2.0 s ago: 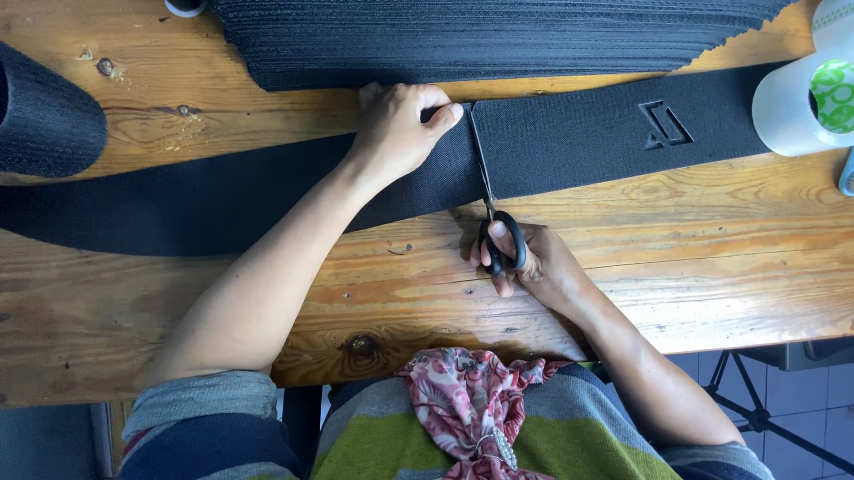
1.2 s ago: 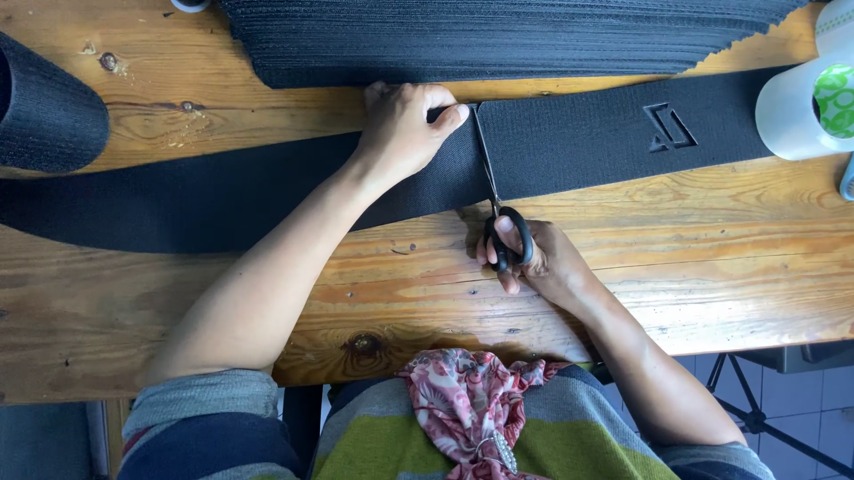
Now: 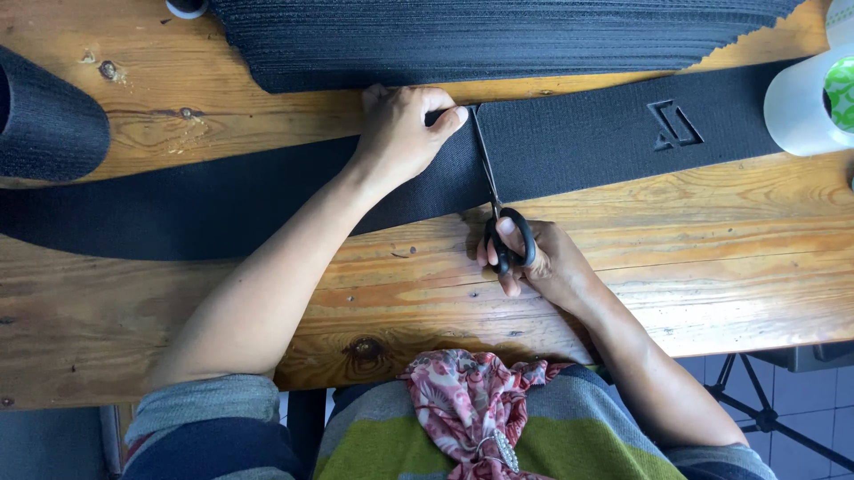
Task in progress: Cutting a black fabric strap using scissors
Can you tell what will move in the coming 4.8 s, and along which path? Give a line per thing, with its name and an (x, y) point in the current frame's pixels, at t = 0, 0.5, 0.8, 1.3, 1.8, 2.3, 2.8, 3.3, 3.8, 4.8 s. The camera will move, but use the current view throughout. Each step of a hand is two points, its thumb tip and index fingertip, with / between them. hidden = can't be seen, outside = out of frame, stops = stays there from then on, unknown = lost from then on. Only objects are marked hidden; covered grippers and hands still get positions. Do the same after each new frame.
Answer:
right hand: (502, 221)/(489, 263) (501, 219)/(492, 259) (499, 220)/(493, 262) (498, 219)/(487, 259) (498, 215)/(491, 255) (502, 215)/(491, 257) (500, 216)/(490, 257) (501, 209)/(486, 254) (490, 202)/(483, 256) (492, 208)/(485, 259)

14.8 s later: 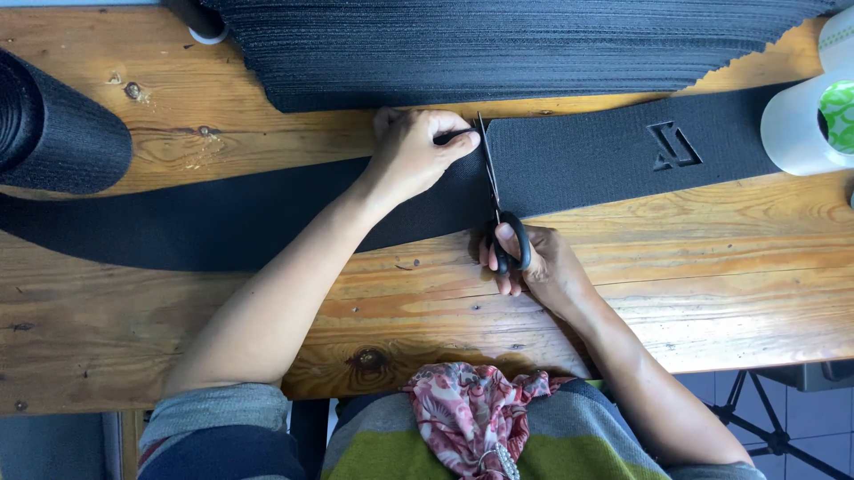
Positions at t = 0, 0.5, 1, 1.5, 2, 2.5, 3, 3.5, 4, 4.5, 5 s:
left hand: (479, 134)/(478, 135) (482, 135)/(479, 139) (481, 136)/(478, 142) (466, 137)/(486, 89) (469, 143)/(492, 128) (478, 142)/(498, 123) (486, 133)/(490, 136) (475, 134)/(465, 119) (483, 135)/(482, 139) stops

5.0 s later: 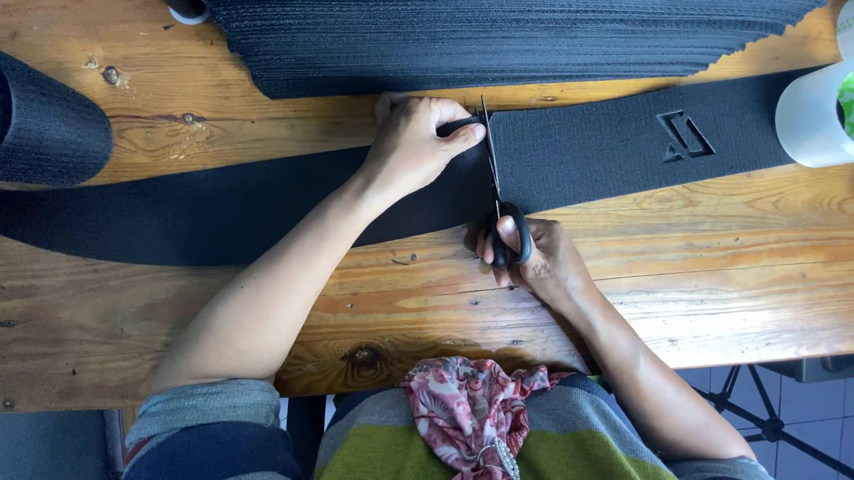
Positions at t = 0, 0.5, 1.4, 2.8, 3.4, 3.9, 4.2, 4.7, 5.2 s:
left hand: (484, 130)/(478, 132) (482, 128)/(478, 129) (483, 128)/(478, 132) (478, 137)/(499, 88) (479, 141)/(499, 108) (476, 138)/(499, 119) (476, 133)/(501, 109) (480, 152)/(503, 107) (479, 178)/(505, 109)

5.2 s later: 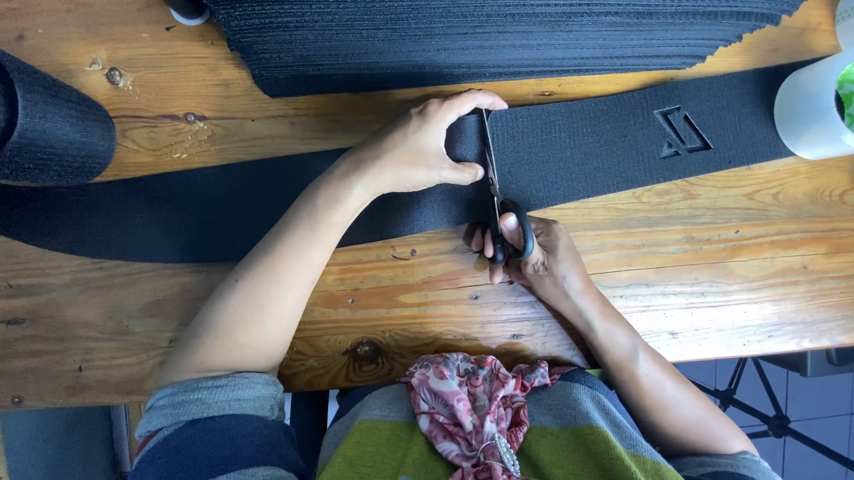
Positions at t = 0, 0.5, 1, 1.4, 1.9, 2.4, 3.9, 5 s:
left hand: (476, 173)/(501, 104) (474, 149)/(500, 101) (476, 124)/(473, 132) (476, 128)/(473, 140) (478, 130)/(473, 142) stops

